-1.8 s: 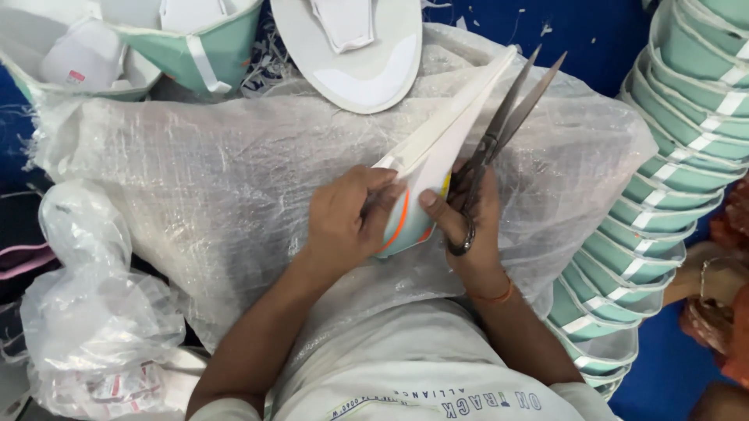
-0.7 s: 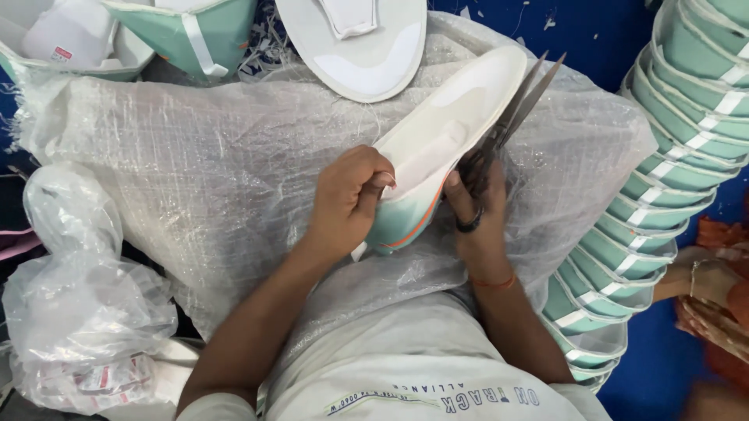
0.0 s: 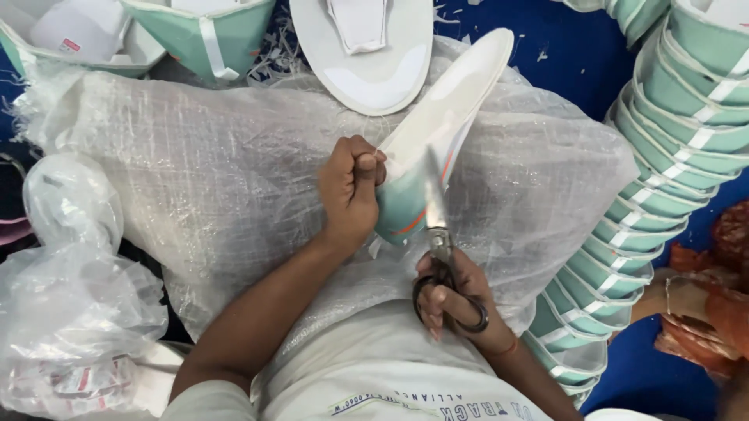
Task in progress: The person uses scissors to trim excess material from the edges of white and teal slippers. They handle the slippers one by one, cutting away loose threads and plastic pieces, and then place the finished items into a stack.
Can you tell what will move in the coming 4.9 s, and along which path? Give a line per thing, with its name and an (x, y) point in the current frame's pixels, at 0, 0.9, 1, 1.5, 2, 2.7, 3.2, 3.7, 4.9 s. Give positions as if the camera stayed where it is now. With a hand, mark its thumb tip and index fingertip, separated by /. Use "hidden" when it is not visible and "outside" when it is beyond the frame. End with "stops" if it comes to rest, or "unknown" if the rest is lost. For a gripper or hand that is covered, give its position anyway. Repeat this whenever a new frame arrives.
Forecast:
large metal scissors with black handles: (440, 240) (527, 189) (537, 172) (571, 147) (581, 125) (582, 129) (545, 187) (507, 227) (497, 198)
white and teal shoe upper: (435, 134) (387, 136) (381, 122) (445, 132) (460, 114) (467, 111) (408, 136) (406, 205) (412, 249)
left hand: (368, 152)/(373, 162) (297, 112)/(314, 131) (279, 102)/(301, 117) (336, 140)/(341, 133) (428, 238)/(432, 226) (289, 199)/(283, 191) (345, 183)/(329, 123) (386, 206)/(381, 152) (438, 272)/(439, 220)
right hand: (439, 292)/(418, 267) (456, 232)/(485, 181) (468, 209)/(504, 163) (543, 201)/(509, 150) (554, 177)/(516, 121) (535, 186)/(505, 122) (467, 265)/(462, 186) (462, 292)/(449, 211) (461, 281)/(455, 215)

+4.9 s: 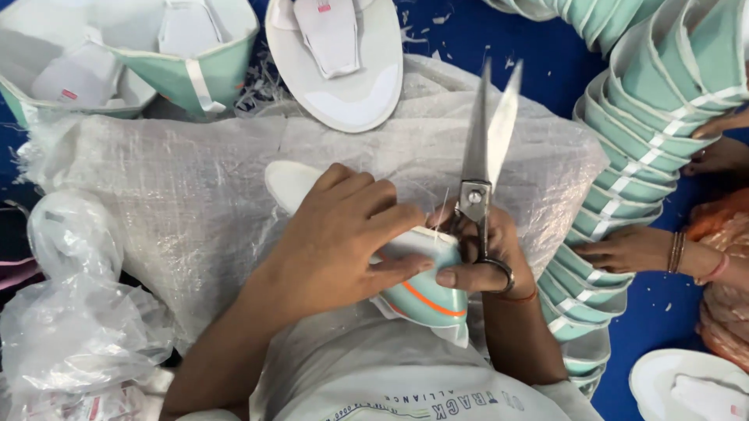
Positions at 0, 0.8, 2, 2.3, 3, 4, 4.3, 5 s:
large metal scissors with black handles: (474, 199) (525, 180) (473, 164) (487, 173) (473, 193) (478, 288) (493, 275) (515, 258)
white and teal shoe upper: (398, 251) (373, 199) (364, 223) (375, 223) (380, 196) (386, 189) (390, 194) (390, 194)
left hand: (422, 269)/(417, 219) (324, 179)/(317, 187) (425, 264)/(412, 249) (428, 279)/(424, 267) (414, 222)/(408, 236) (417, 220)/(415, 231) (385, 205)/(387, 211) (341, 153)/(338, 146)
right hand: (448, 281)/(437, 219) (470, 203)/(507, 167) (435, 205)/(468, 175) (451, 195)/(489, 163) (455, 240)/(465, 203) (547, 319)/(468, 319) (519, 319)/(476, 305) (502, 306)/(484, 277)

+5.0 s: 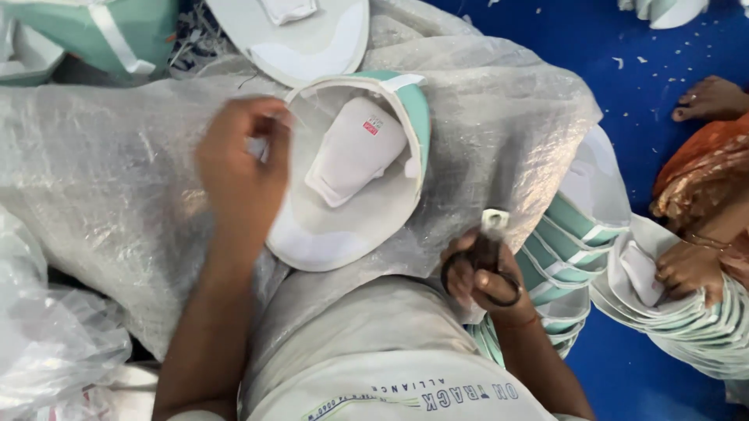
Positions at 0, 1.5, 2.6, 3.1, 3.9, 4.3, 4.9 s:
large metal scissors with black handles: (494, 225) (515, 184) (524, 205) (508, 182) (499, 183) (498, 178) (496, 187)
white and teal shoe upper: (349, 170) (561, 100) (556, 93) (551, 91) (540, 90) stops
left hand: (285, 119)/(279, 111) (488, 152)/(491, 132) (486, 124)/(485, 122) (471, 102)/(467, 101) (457, 90)/(453, 100) (461, 106)/(458, 111) (464, 133)/(467, 126)
right hand: (480, 278)/(461, 245) (502, 231)/(501, 182) (529, 246)/(502, 194) (523, 217)/(492, 173) (531, 217)/(480, 178) (535, 213)/(479, 179) (504, 224)/(475, 183)

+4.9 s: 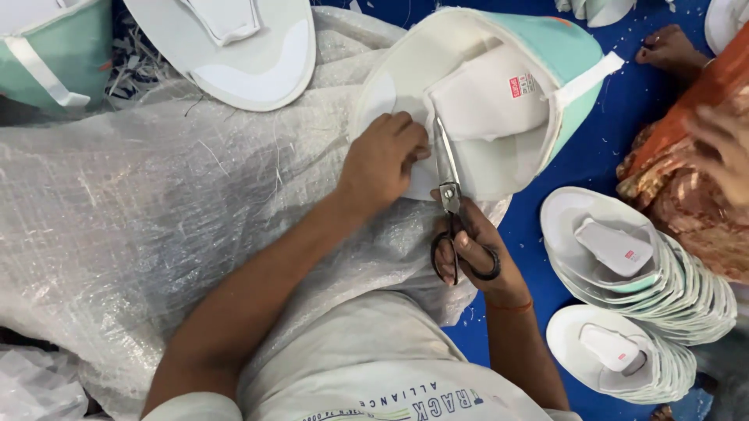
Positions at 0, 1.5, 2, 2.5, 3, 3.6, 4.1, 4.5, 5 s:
large metal scissors with black handles: (451, 198) (538, 154) (591, 143) (587, 133) (574, 134) (545, 135) (461, 116) (336, 139) (349, 306)
white and teal shoe upper: (474, 103) (449, 144) (463, 140) (466, 134) (465, 137) (437, 125) (309, 234) (181, 276) outside
left hand: (416, 148)/(418, 141) (298, 82)/(295, 83) (462, 165)/(441, 94) (429, 171)/(435, 153) (409, 211)/(424, 194) (474, 169)/(482, 164) (225, 56)/(246, 3) (114, 92)/(141, 31) outside
right hand: (461, 234)/(432, 195) (491, 203)/(517, 161) (523, 172)/(580, 145) (519, 162)/(568, 136) (518, 172)/(553, 144) (493, 172)/(524, 145) (425, 192)/(409, 101) (293, 171)/(338, 137) (381, 352)/(326, 329)

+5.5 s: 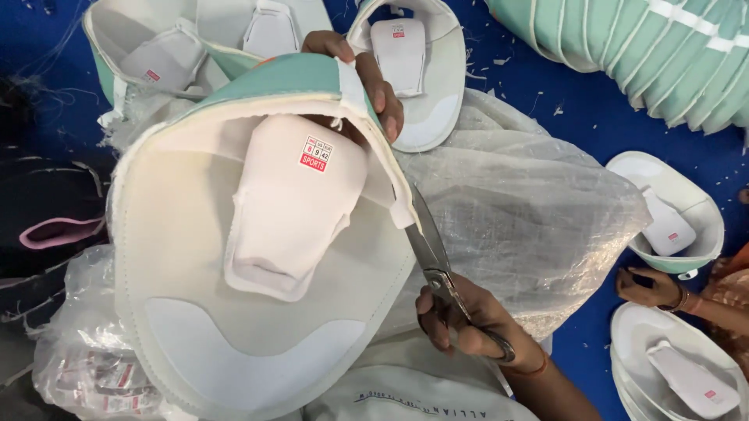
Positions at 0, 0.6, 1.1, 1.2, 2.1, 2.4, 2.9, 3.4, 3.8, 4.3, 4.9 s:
large metal scissors with black handles: (440, 283) (434, 277) (449, 275) (454, 274) (472, 265) (467, 272) (458, 270) (445, 285) (445, 274) (472, 267) (525, 210)
white and teal shoe upper: (263, 234) (283, 209) (292, 234) (292, 234) (276, 207) (269, 204) (263, 241) (221, 245) (236, 230) (237, 166) (292, 150)
left hand: (285, 75)/(345, 59) (319, 81)/(365, 64) (376, 134)/(400, 77) (377, 143)/(398, 81) (405, 176)/(437, 131) (404, 173)/(440, 135) (397, 190)/(444, 150) (378, 200)/(421, 154) (377, 186)/(439, 186) (438, 169)/(478, 154) (426, 126)/(424, 110)
right hand: (478, 338)/(421, 305) (440, 337)/(430, 306) (493, 324)/(427, 301) (484, 328)/(433, 302) (547, 277)/(462, 308) (539, 296)/(450, 307) (498, 321)/(446, 301) (511, 328)/(427, 309) (471, 333)/(431, 299) (533, 312)/(450, 309) (541, 277)/(486, 240)

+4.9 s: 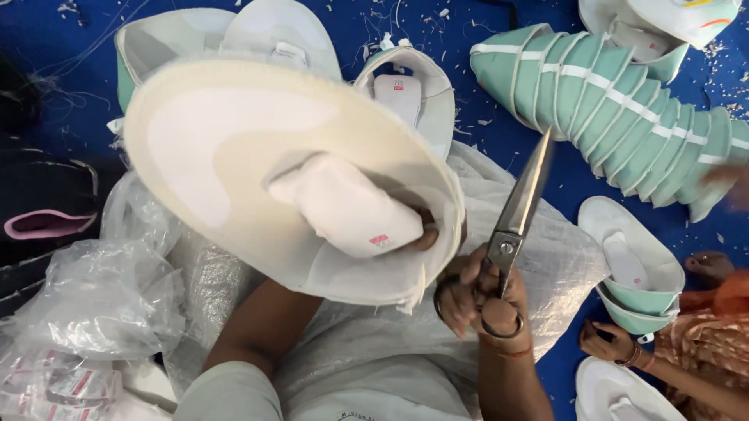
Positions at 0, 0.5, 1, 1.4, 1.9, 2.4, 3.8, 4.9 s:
large metal scissors with black handles: (504, 248) (527, 219) (518, 194) (495, 187) (481, 195) (478, 201) (439, 212) (419, 302)
white and teal shoe upper: (298, 181) (431, 150) (461, 199) (572, 102) hidden hidden hidden hidden
white and teal shoe upper: (407, 99) (407, 99) (407, 99) (407, 99) (407, 99) (395, 137) (391, 234) (385, 221)
left hand: (421, 172)/(419, 160) (379, 143)/(367, 135) (429, 249)/(435, 188) (471, 144)/(449, 87) (476, 121)/(476, 100) (399, 173)/(394, 144) (336, 240)/(339, 212) (363, 245)/(374, 234)
right hand: (517, 309)/(469, 274) (472, 246)/(500, 217) (490, 209)/(497, 190) (439, 205)/(438, 195) (456, 198)/(458, 194) (462, 209)/(457, 204) (426, 241)/(444, 216) (445, 324)/(415, 333)

